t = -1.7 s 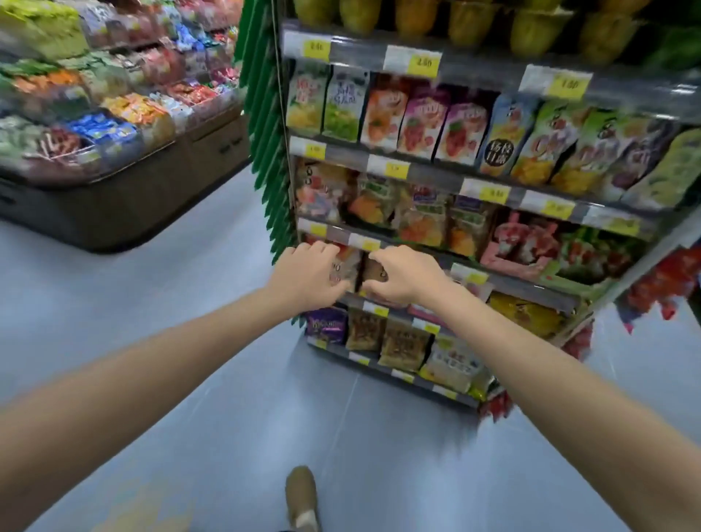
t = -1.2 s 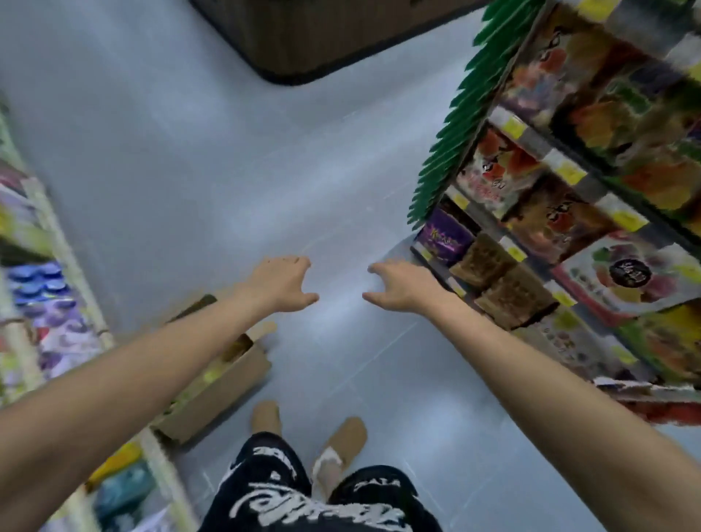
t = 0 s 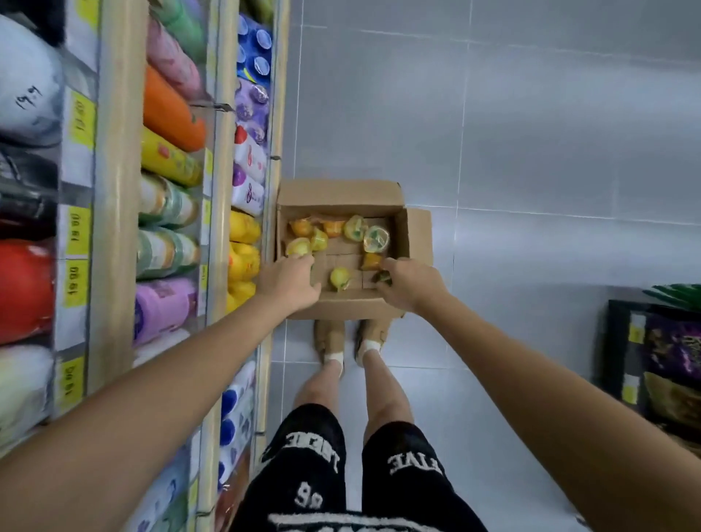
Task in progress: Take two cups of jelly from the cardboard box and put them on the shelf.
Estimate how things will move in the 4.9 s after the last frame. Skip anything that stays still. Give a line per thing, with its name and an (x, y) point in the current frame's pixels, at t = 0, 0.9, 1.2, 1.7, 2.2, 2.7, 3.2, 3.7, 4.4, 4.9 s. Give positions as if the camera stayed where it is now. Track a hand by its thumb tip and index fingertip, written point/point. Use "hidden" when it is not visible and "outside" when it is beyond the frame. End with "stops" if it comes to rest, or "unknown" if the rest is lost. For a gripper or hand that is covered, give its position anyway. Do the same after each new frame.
orange jelly cup: (371, 261) (371, 261) (371, 261) (361, 268) (349, 264) (356, 259) (405, 266) outside hidden hidden
green jelly cup: (382, 279) (382, 279) (383, 276) (383, 275) (374, 278) (383, 268) (443, 303) outside hidden hidden
left hand: (321, 278)/(311, 264) (371, 275)/(373, 253) (369, 269)/(377, 251) (360, 276)/(357, 260) (351, 271)/(344, 255) (360, 261)/(349, 244) (398, 254)/(400, 247) outside unknown
right hand: (378, 278)/(384, 270) (380, 281)/(389, 266) (378, 284)/(388, 268) (387, 285)/(385, 264) (368, 288)/(375, 271) (372, 282)/(395, 253) (424, 317)/(457, 293) outside unknown

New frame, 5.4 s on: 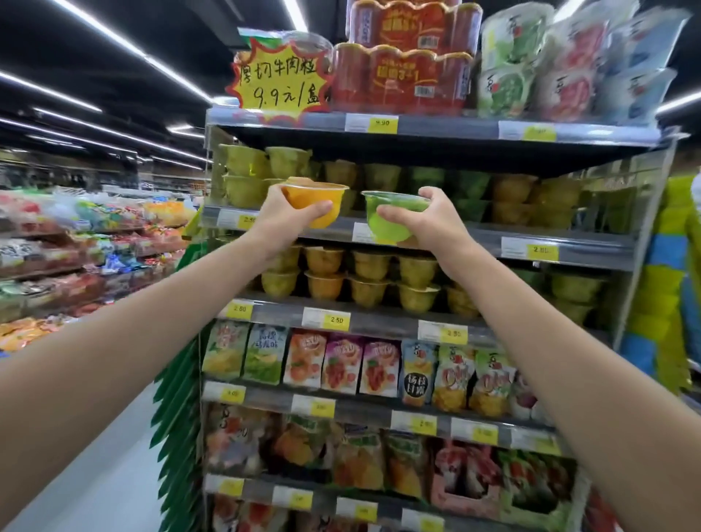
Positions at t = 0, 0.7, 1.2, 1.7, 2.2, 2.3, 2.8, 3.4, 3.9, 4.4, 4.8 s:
orange jelly cup: (314, 202) (338, 191) (334, 197) (333, 197) (333, 198) (332, 197) (332, 198) (332, 198) hidden hidden hidden
green jelly cup: (393, 216) (375, 166) (348, 169) (335, 168) (335, 168) (336, 166) (337, 167) (337, 167) hidden hidden hidden
left hand: (330, 200)/(295, 183) (352, 187)/(323, 179) (341, 197)/(315, 190) (334, 201)/(311, 192) (333, 202)/(314, 198) (333, 203)/(314, 197) (342, 216)/(317, 202) (349, 320)/(328, 285) outside unknown
right hand: (378, 208)/(417, 188) (360, 156)/(394, 153) (334, 161)/(357, 161) (319, 157)/(340, 157) (323, 161)/(346, 158) (321, 164)/(346, 159) (334, 184)/(360, 168) (362, 310)/(368, 286) outside unknown

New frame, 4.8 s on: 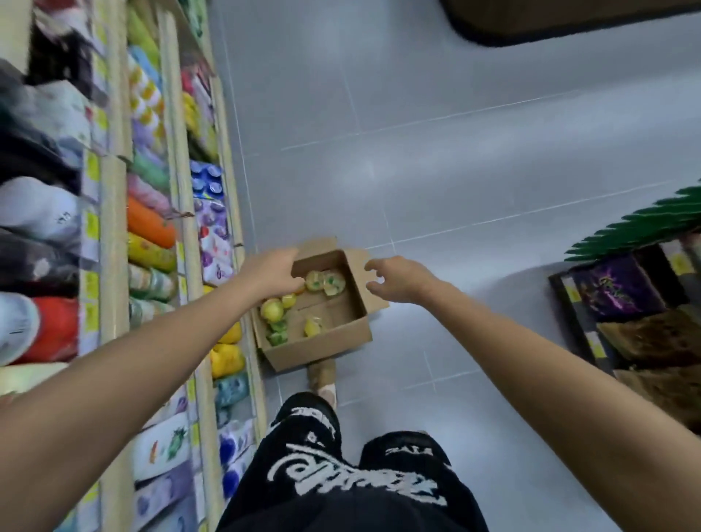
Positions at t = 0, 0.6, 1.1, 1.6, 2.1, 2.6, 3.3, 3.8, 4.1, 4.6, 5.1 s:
yellow-green jelly cup: (272, 310) (272, 310) (272, 310) (276, 310) (283, 313) (289, 299) (326, 252) (470, 280) (674, 359) outside hidden
yellow jelly cup: (313, 327) (313, 327) (313, 327) (309, 325) (308, 321) (309, 294) (359, 252) (513, 319) outside hidden hidden
left hand: (305, 279)/(296, 256) (262, 296)/(253, 289) (284, 309)/(271, 300) (279, 318)/(268, 297) (286, 316)/(276, 298) (292, 304)/(283, 286) (325, 272)/(320, 235) (495, 298)/(474, 260) outside/(682, 329) unknown
right hand: (367, 281)/(366, 266) (304, 288)/(304, 282) (303, 317)/(307, 309) (303, 332)/(314, 318) (302, 322)/(312, 313) (300, 295)/(305, 289) (348, 253)/(355, 248) (513, 306)/(511, 298) outside unknown

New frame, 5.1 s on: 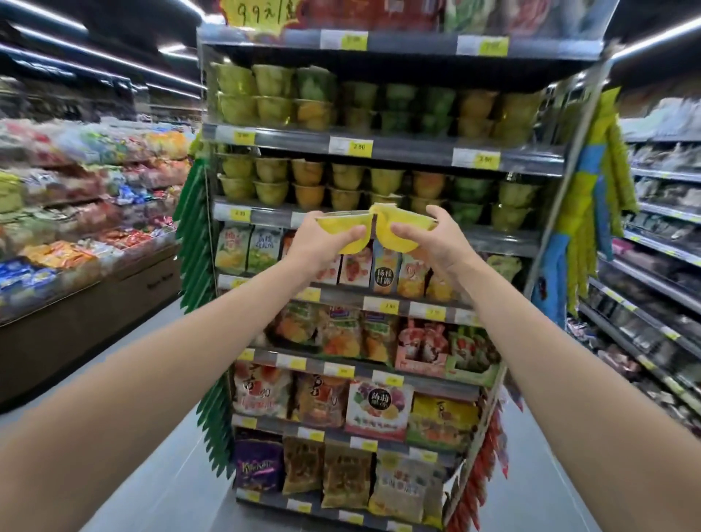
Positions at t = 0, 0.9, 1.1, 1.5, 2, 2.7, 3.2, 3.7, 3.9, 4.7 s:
yellow-green jelly cup: (346, 231) (354, 108) (360, 109) (359, 115) (354, 117) (355, 118) (355, 118) hidden hidden hidden
yellow jelly cup: (401, 227) (403, 97) (396, 89) (371, 90) (357, 88) (355, 88) (355, 88) hidden hidden hidden
left hand: (365, 226)/(330, 214) (369, 110)/(345, 98) (374, 113)/(351, 101) (371, 119)/(341, 109) (358, 119)/(337, 119) (356, 132)/(336, 119) (356, 191)/(342, 172) (345, 344)/(327, 319) (312, 428)/(292, 407) outside
right hand: (386, 225)/(422, 205) (393, 95)/(406, 91) (387, 85)/(398, 83) (362, 85)/(370, 92) (350, 82)/(359, 90) (362, 106)/(375, 108) (381, 189)/(390, 177) (360, 337)/(366, 318) (334, 413)/(340, 395) outside

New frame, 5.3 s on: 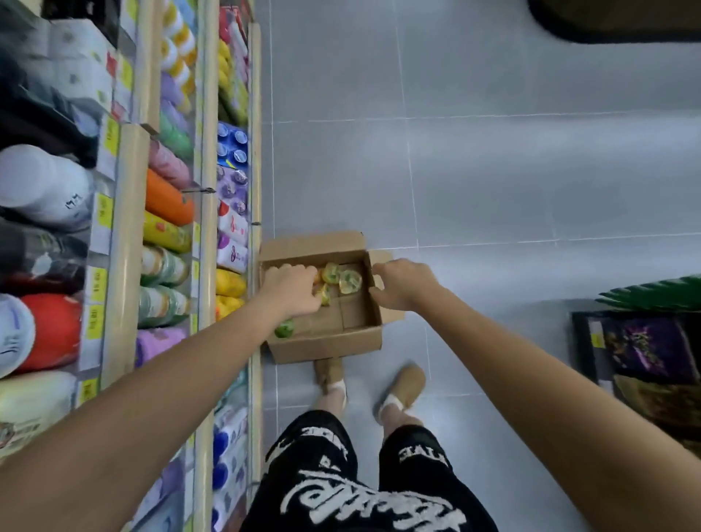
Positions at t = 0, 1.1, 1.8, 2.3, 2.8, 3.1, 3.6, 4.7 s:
yellow jelly cup: (324, 294) (325, 291) (325, 304) (331, 300) (357, 288) (439, 333) outside hidden
yellow pineapple jelly cup: (349, 282) (343, 281) (346, 301) (359, 296) (423, 310) (517, 394) outside hidden
left hand: (323, 291)/(312, 274) (332, 293)/(317, 288) (328, 306)/(317, 298) (332, 303)/(323, 286) (363, 295)/(352, 273) (449, 342)/(442, 319) outside unknown
right hand: (372, 284)/(374, 272) (347, 287)/(345, 269) (347, 301)/(347, 287) (357, 294)/(365, 283) (426, 311)/(431, 301) (514, 393)/(524, 383) outside unknown

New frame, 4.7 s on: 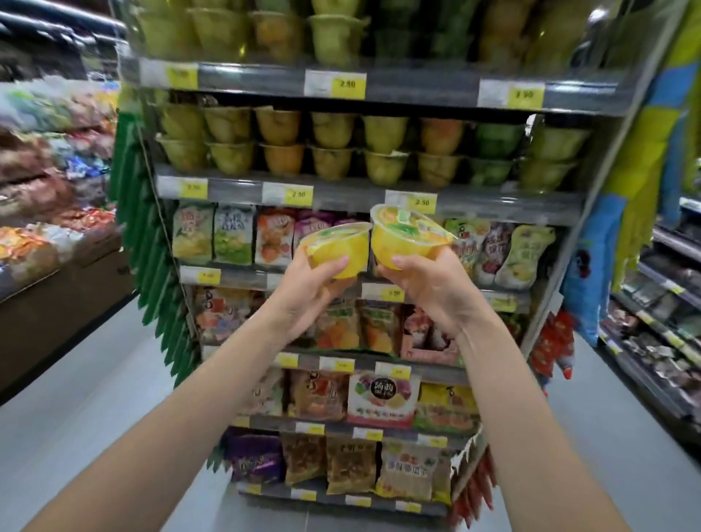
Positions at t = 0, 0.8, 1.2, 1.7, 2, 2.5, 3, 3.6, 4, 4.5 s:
yellow jelly cup: (337, 249) (403, 13) (411, 25) (399, 44) (397, 43) (393, 42) (393, 42) hidden hidden hidden
yellow pineapple jelly cup: (406, 237) outside outside outside outside outside outside hidden hidden hidden
left hand: (353, 259)/(340, 236) (427, 19)/(388, 4) (444, 28)/(407, 35) (403, 45)/(372, 45) (399, 47)/(373, 49) (392, 61)/(371, 39) (370, 166)/(361, 120) (299, 354)/(290, 307) outside/(167, 506) outside
right hand: (384, 260)/(388, 230) outside outside outside outside (408, 5)/(431, 4) (387, 152)/(408, 123) (326, 351)/(342, 317) outside/(247, 483) outside

